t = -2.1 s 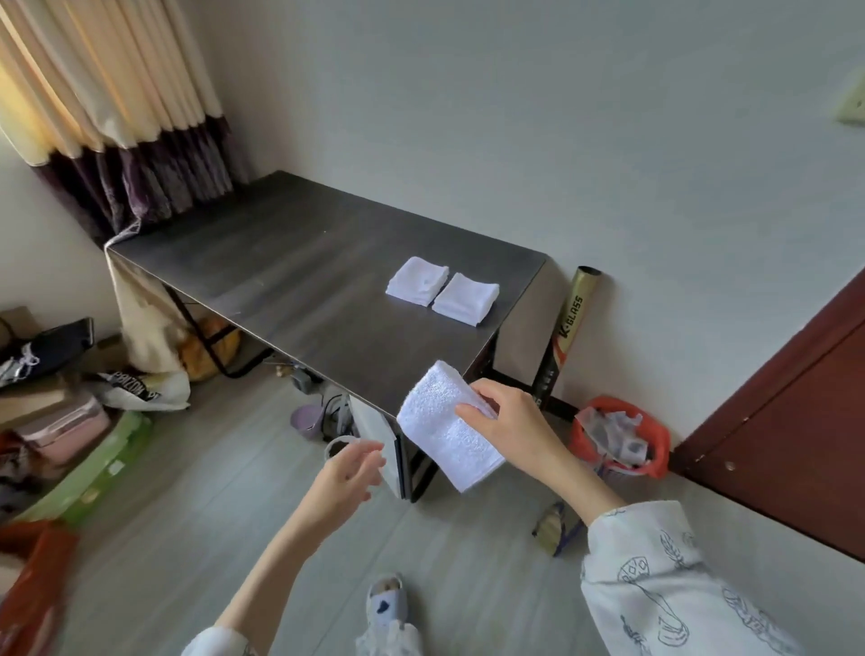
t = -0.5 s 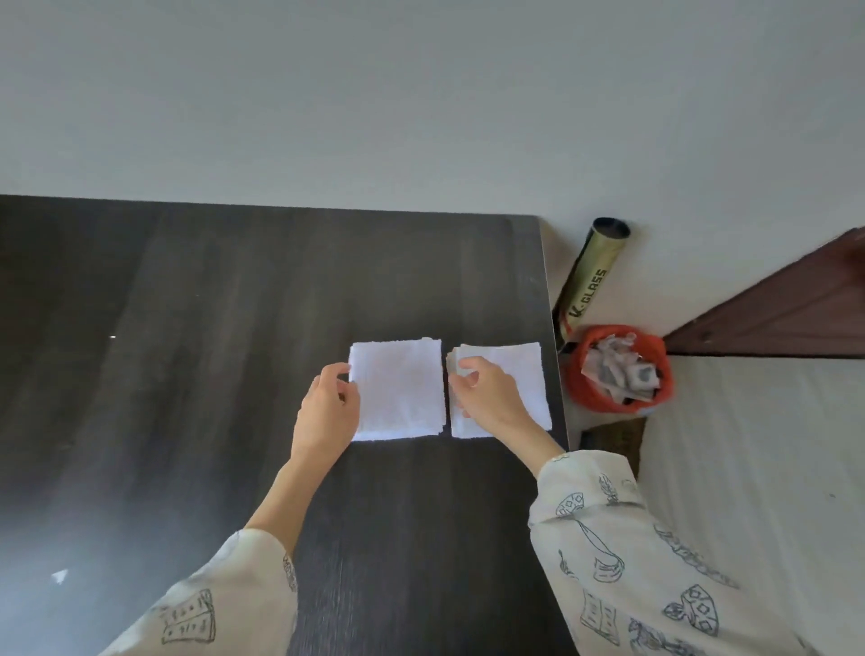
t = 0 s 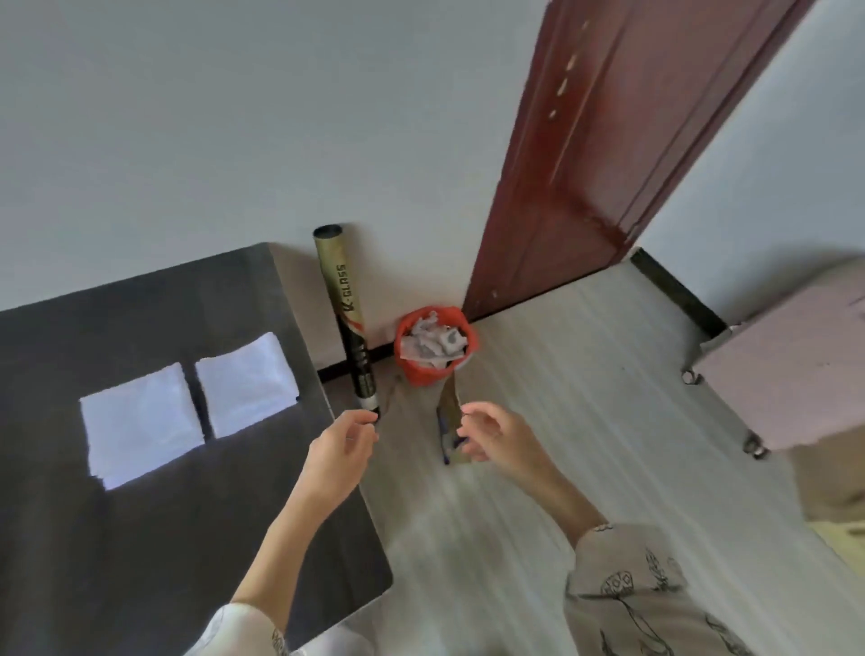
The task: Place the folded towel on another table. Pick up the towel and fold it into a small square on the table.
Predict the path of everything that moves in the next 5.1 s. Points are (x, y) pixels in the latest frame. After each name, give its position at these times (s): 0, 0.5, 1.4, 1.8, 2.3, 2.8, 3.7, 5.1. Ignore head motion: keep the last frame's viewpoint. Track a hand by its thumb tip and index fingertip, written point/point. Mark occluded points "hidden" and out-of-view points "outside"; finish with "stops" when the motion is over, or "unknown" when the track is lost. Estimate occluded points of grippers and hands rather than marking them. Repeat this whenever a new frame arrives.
left hand: (368, 425)/(379, 417) outside outside outside outside outside outside outside
right hand: (463, 422)/(457, 415) outside outside outside outside outside outside outside

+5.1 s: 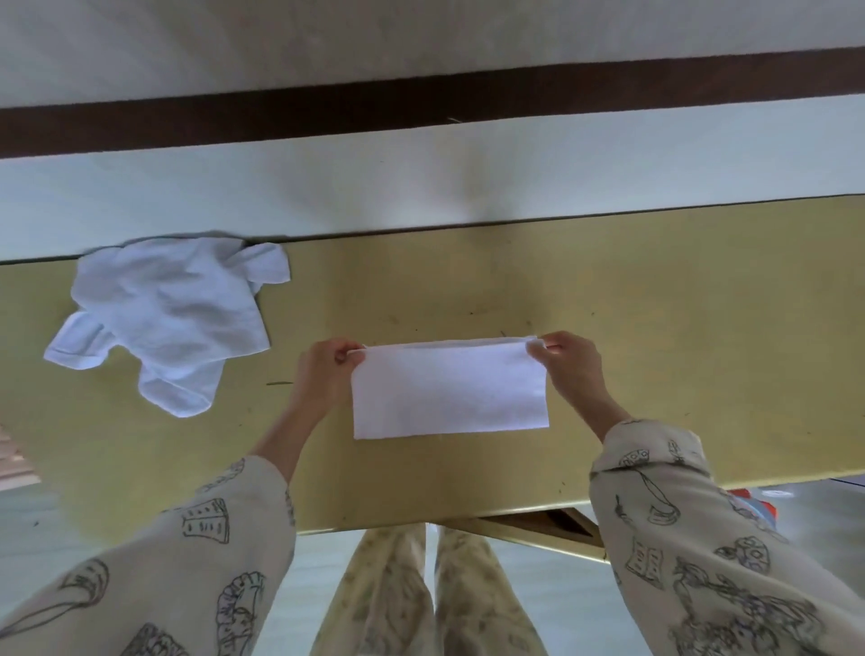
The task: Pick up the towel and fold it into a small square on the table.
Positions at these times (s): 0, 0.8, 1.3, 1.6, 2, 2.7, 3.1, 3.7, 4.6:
small white towel: (450, 388) (448, 382) (444, 382) (444, 382) (444, 382) (456, 375) (497, 376) (506, 377) (499, 374)
left hand: (358, 352)/(361, 349) (360, 336)/(356, 343) (429, 383)/(426, 348) (398, 365)/(395, 332) (382, 384)/(349, 377) (386, 339)/(382, 333) (515, 365)/(512, 347) (471, 353)/(484, 340) (492, 403)/(493, 400)
right hand: (533, 342)/(534, 341) (534, 328)/(537, 334) (474, 377)/(481, 341) (479, 375)/(488, 336) (460, 388)/(466, 351) (493, 377)/(497, 349) (550, 374)/(532, 378) (538, 372)/(535, 375) (544, 391)/(538, 390)

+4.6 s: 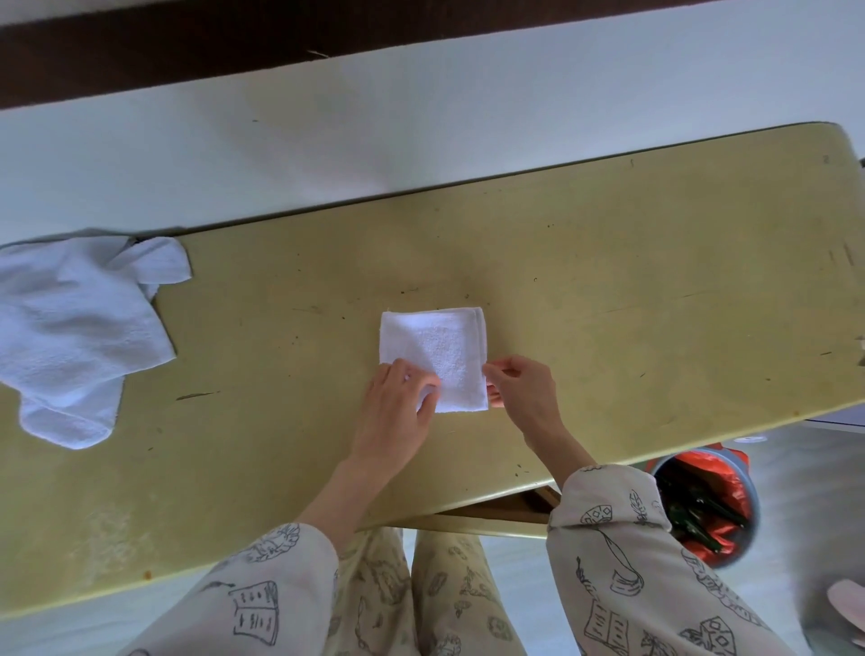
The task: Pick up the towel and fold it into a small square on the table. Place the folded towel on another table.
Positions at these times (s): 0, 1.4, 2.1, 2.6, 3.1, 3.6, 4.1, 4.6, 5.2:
small white towel: (435, 357) (436, 400) (441, 396) (446, 399) (445, 396) (445, 396) (436, 391) (433, 382) (252, 590)
left hand: (432, 389)/(434, 386) (437, 335)/(434, 333) (433, 337)/(411, 315) (441, 380)/(441, 340) (448, 386)/(441, 339) (412, 386)/(408, 342) (415, 436)/(418, 389) (394, 406)/(392, 401) (211, 598)/(226, 580)
right hand: (488, 369)/(483, 369) (477, 360)/(475, 363) (478, 358)/(479, 356) (482, 356)/(478, 351) (473, 396)/(479, 365) (469, 401)/(487, 354) (436, 421)/(459, 375) (419, 459)/(442, 379) (234, 502)/(252, 521)

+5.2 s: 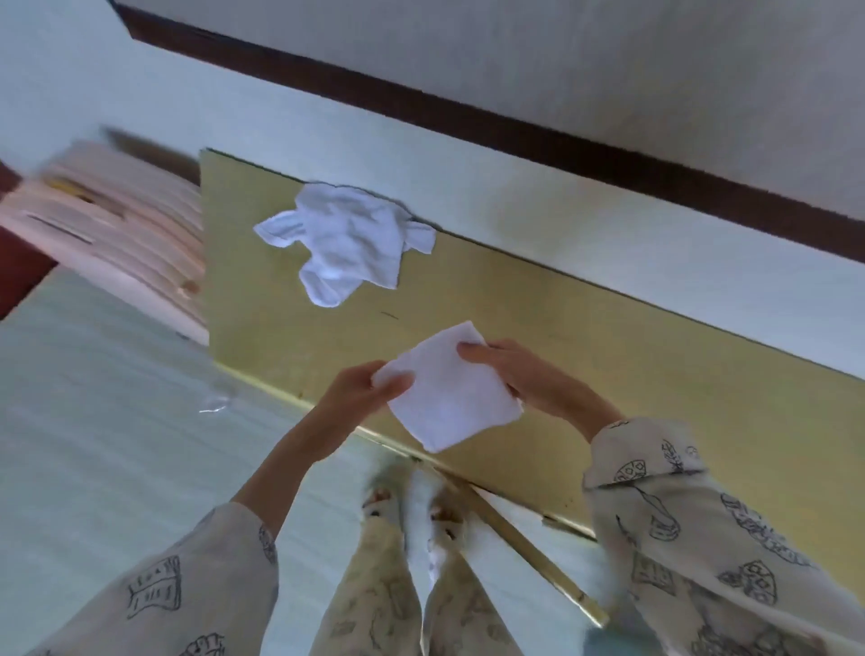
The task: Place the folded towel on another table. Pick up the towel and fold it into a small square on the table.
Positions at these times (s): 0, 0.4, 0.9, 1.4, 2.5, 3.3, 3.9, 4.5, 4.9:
small white towel: (447, 387) outside hidden hidden hidden outside outside hidden hidden
left hand: (419, 381)/(409, 391) outside unknown
right hand: (455, 346)/(448, 366) outside unknown

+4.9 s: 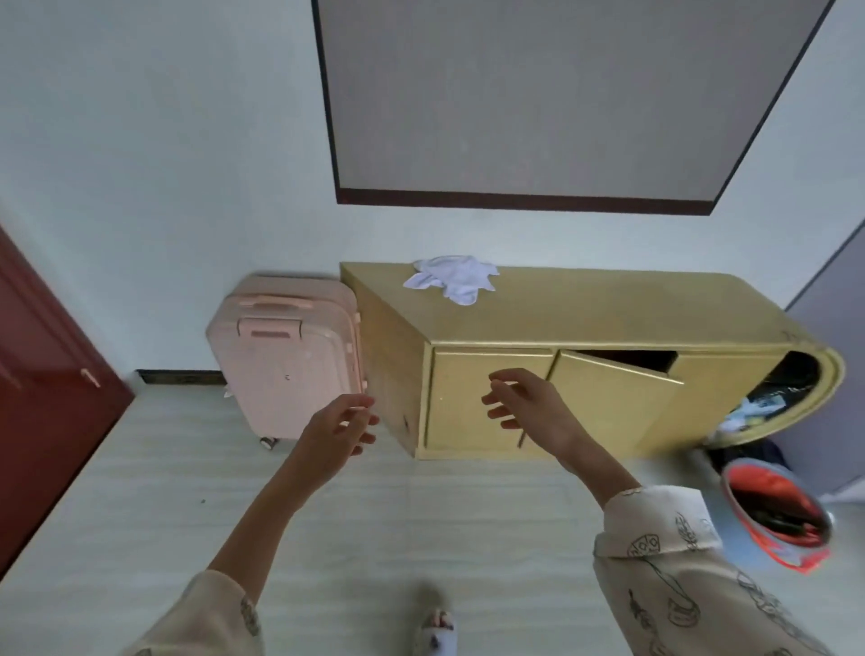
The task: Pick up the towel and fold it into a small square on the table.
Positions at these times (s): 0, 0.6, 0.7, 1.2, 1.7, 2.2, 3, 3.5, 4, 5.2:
small white towel: (457, 276) (457, 276) (457, 276) (457, 276) (456, 271) (496, 232) (592, 217) (604, 304) (600, 312) (598, 315)
left hand: (365, 412)/(377, 403) (473, 284)/(481, 281) (476, 280)/(481, 280) (482, 284)/(482, 284) (472, 277)/(468, 281) (504, 212)/(505, 216) (563, 204)/(563, 208) (573, 308)/(576, 307) (560, 298)/(558, 301) (553, 300)/(548, 301)
right hand: (494, 383)/(485, 380) (539, 261)/(534, 262) (536, 255)/(531, 257) (521, 287)/(519, 281) (524, 312)/(519, 295) (515, 220)/(515, 228) (636, 203)/(630, 208) (641, 305)/(638, 312) (631, 294)/(631, 303) (626, 296)/(630, 301)

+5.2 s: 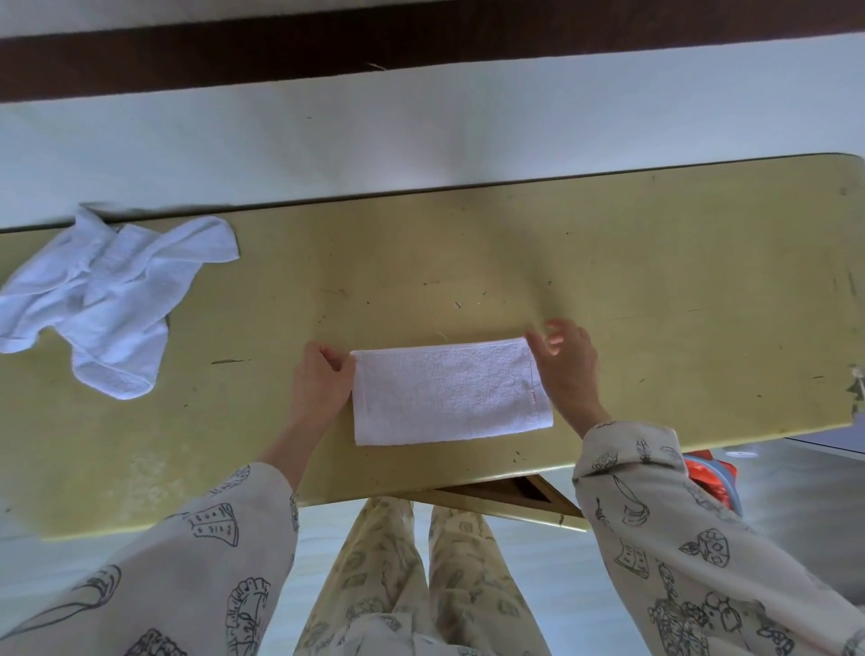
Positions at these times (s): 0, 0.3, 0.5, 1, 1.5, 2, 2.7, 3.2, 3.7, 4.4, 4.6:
small white towel: (450, 392) (448, 389) (448, 389) (435, 389) (434, 388) (434, 381) (465, 346) stops
left hand: (348, 357)/(338, 358) (424, 393)/(427, 357) (409, 391)/(411, 358) (333, 371)/(315, 351) (331, 357)/(331, 349) (361, 388)/(346, 391) (447, 322)/(448, 296) (449, 342)/(455, 316) (443, 339)/(429, 303) (454, 400)/(422, 340) (433, 397)/(420, 349)
right hand: (530, 330)/(544, 325) (465, 382)/(468, 348) (486, 381)/(494, 346) (533, 354)/(538, 337) (523, 326)/(524, 318) (415, 408)/(422, 357) (528, 354)/(511, 356) (514, 353)/(506, 355) (515, 344)/(514, 347) (518, 361)/(524, 341) (480, 377)/(482, 341)

